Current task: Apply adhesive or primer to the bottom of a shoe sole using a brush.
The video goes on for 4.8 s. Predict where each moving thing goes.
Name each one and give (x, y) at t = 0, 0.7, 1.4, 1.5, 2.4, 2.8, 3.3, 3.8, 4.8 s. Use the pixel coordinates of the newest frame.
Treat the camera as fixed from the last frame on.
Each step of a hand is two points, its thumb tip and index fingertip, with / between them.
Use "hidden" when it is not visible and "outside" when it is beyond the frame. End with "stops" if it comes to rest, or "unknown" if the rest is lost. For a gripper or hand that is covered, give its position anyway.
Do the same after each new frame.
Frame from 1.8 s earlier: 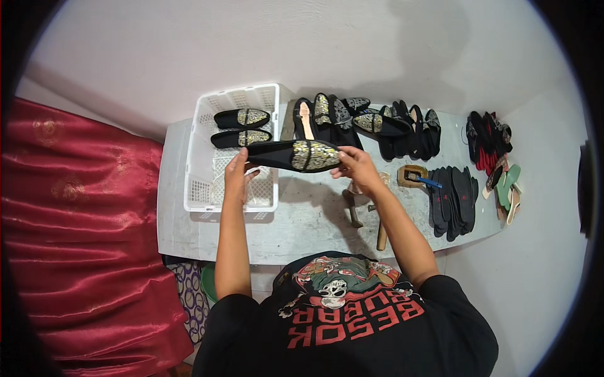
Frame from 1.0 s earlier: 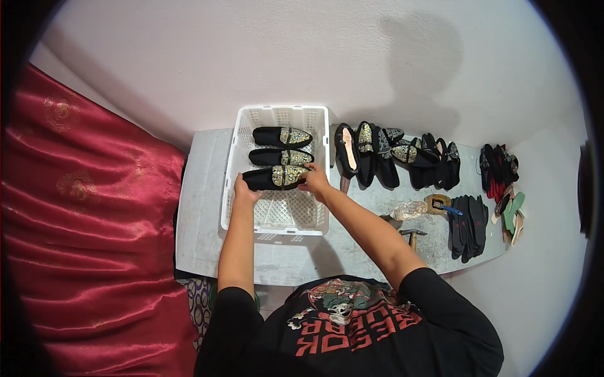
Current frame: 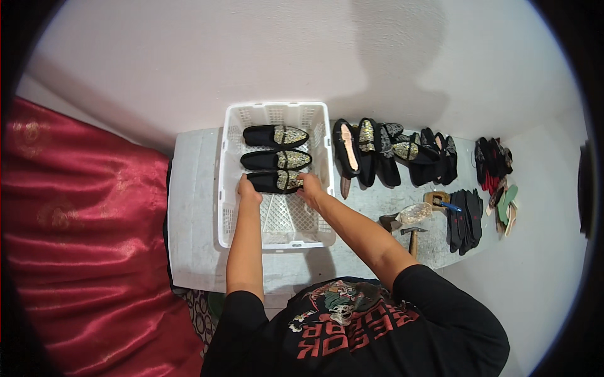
black loafer with exposed tan underside: (367, 149) (367, 149) (367, 149) (361, 149) (362, 191) (375, 207) (407, 236) (428, 229) (390, 215)
left hand: (241, 172)/(248, 174) (282, 183)/(281, 174) (347, 212)/(345, 202) (341, 218)/(340, 209) (351, 205)/(364, 200) (363, 229)/(363, 210) (378, 250)/(378, 230) (405, 220)/(403, 218) (344, 214)/(346, 211)
right hand: (298, 175)/(299, 174) (381, 219)/(372, 214) (351, 193)/(358, 179) (344, 190)/(357, 175) (377, 229)/(372, 226) (379, 235)/(369, 231) (448, 217)/(409, 221) (452, 213)/(430, 211) (409, 213)/(415, 199)

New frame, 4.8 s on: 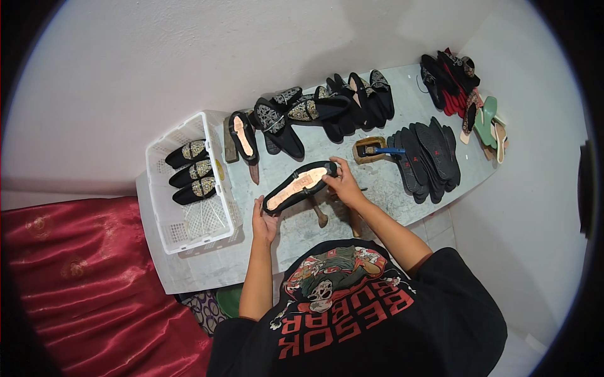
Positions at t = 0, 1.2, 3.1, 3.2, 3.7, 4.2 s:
black rubber shoe sole: hidden hidden (392, 197) (381, 192) (353, 206) (333, 214)
blue-handled glue brush: (385, 151) (385, 151) (385, 151) (385, 151) (385, 151) (372, 147)
left hand: (258, 200)/(265, 195) (261, 212)/(265, 208) (394, 188)/(389, 167) (383, 188)/(375, 164) (347, 190)/(359, 186) (320, 198)/(341, 199)
right hand: (323, 178)/(332, 159) (317, 185)/(329, 159) (388, 231)/(383, 216) (380, 228)/(374, 215) (382, 154)/(380, 156) (371, 141)/(373, 144)

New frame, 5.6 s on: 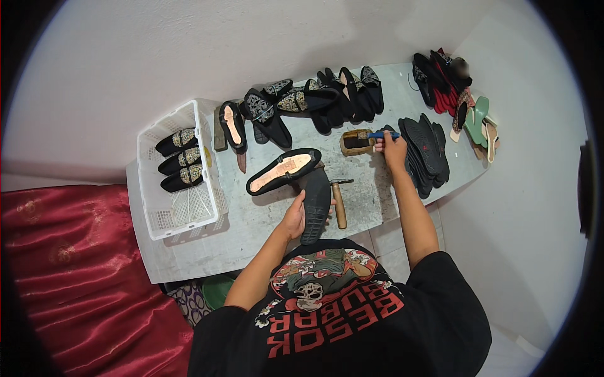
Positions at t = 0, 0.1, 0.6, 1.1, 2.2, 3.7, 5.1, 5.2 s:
black rubber shoe sole: (316, 205) (320, 204) (337, 189) (342, 185) (334, 192) (326, 188) (327, 179) (327, 181)
blue-handled glue brush: (376, 135) (380, 135) (390, 135) (371, 160) (345, 172) (385, 134) (352, 153) (349, 148)
left hand: (304, 190)/(326, 192) (308, 188)/(331, 192) (324, 168)/(350, 172) (325, 159)/(355, 163) (305, 165)/(343, 167) (312, 172)/(336, 172) (309, 162)/(338, 167) (309, 163)/(338, 167)
right hand: (386, 131)/(381, 136) (391, 130)/(386, 136) (402, 128)/(400, 129) (374, 151)/(376, 149) (350, 171)/(352, 161) (400, 132)/(395, 132) (363, 156)/(364, 147) (361, 153)/(362, 143)

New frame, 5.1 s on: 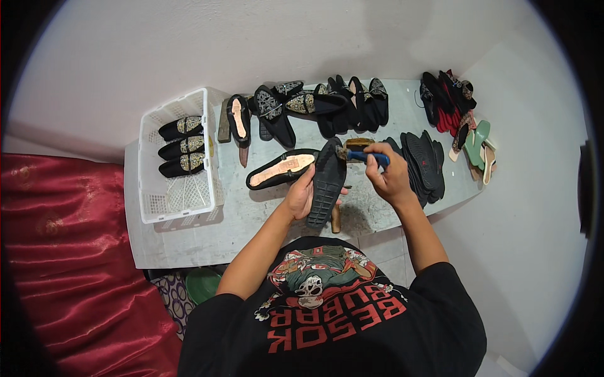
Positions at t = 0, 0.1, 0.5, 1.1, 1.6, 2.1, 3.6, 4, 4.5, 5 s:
black rubber shoe sole: (327, 182) (327, 183) (325, 180) (322, 179) (320, 176) (311, 166) (294, 177) (296, 161) (304, 165) (307, 168)
blue-handled glue brush: (360, 156) (358, 150) (354, 159) (348, 152) (340, 152) (327, 151) (357, 146) (371, 139) (366, 121) (318, 150)
left hand: (312, 163)/(339, 171) (311, 163)/(339, 171) (310, 161)/(337, 169) (304, 160)/(333, 166) (301, 158)/(331, 162) (291, 150)/(319, 149) (275, 169)/(298, 152) (273, 148)/(304, 136) (283, 150)/(314, 145) (287, 150)/(319, 149)
right hand: (367, 162)/(369, 153) (365, 158)/(367, 149) (361, 163)/(362, 155) (352, 156)/(354, 149) (345, 157)/(347, 149) (331, 158)/(333, 149) (360, 141)/(362, 140) (376, 135)/(374, 136) (394, 123)/(380, 118) (330, 151)/(330, 144)

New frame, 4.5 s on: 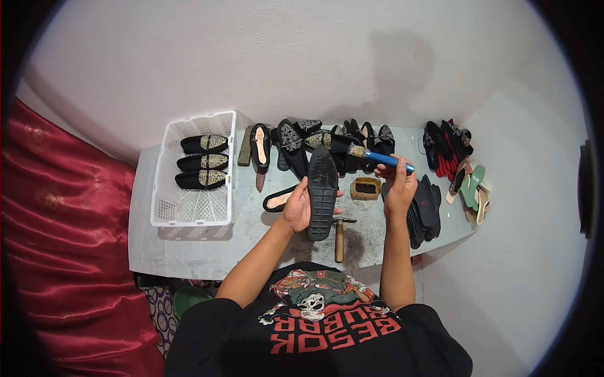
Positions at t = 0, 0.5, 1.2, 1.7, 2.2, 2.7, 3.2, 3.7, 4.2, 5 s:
black rubber shoe sole: (322, 192) (324, 194) (327, 202) (326, 200) (326, 200) (329, 201) (330, 201) (327, 199) (328, 200) (322, 196)
blue-handled glue brush: (379, 157) (340, 176) (346, 161) (347, 162) (349, 161) (364, 160) (365, 161) (362, 164) (359, 163) (338, 187)
left hand: (305, 176)/(333, 175) (309, 176)/(336, 179) (315, 182)/(340, 187) (314, 180)/(339, 185) (314, 181)/(338, 185) (317, 183)/(342, 189) (318, 181)/(344, 188) (314, 181)/(340, 187) (314, 181)/(341, 189) (307, 176)/(336, 182)
right hand: (403, 160)/(391, 156) (351, 178)/(351, 173) (357, 157)/(357, 156) (358, 160)/(359, 157) (356, 161)/(359, 158) (373, 158)/(375, 156) (372, 161)/(373, 159) (371, 163)/(372, 160) (367, 164)/(368, 161) (348, 185)/(349, 182)

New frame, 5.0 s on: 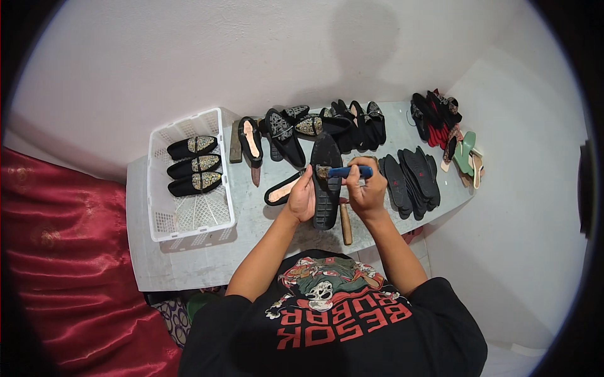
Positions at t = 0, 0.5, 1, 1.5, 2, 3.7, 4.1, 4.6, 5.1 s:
black rubber shoe sole: (326, 182) (324, 182) (326, 184) (329, 186) (326, 187) (332, 184) (320, 184) (314, 182) (312, 175)
blue-handled glue brush: (343, 172) (346, 172) (353, 175) (343, 177) (343, 181) (348, 158) (381, 145) (371, 164) (369, 164)
left hand: (308, 164)/(337, 166) (306, 164)/(336, 167) (310, 165)/(337, 165) (313, 167)/(340, 169) (310, 168)/(338, 171) (317, 166)/(344, 171) (304, 171)/(328, 163) (297, 172)/(320, 163) (294, 166)/(321, 163)
right hand: (353, 168)/(354, 165) (358, 167)/(358, 165) (363, 168)/(362, 167) (352, 171)/(354, 168) (352, 175)/(354, 171) (357, 151)/(360, 147) (388, 140)/(388, 142) (369, 162)/(373, 161) (372, 158)/(374, 159)

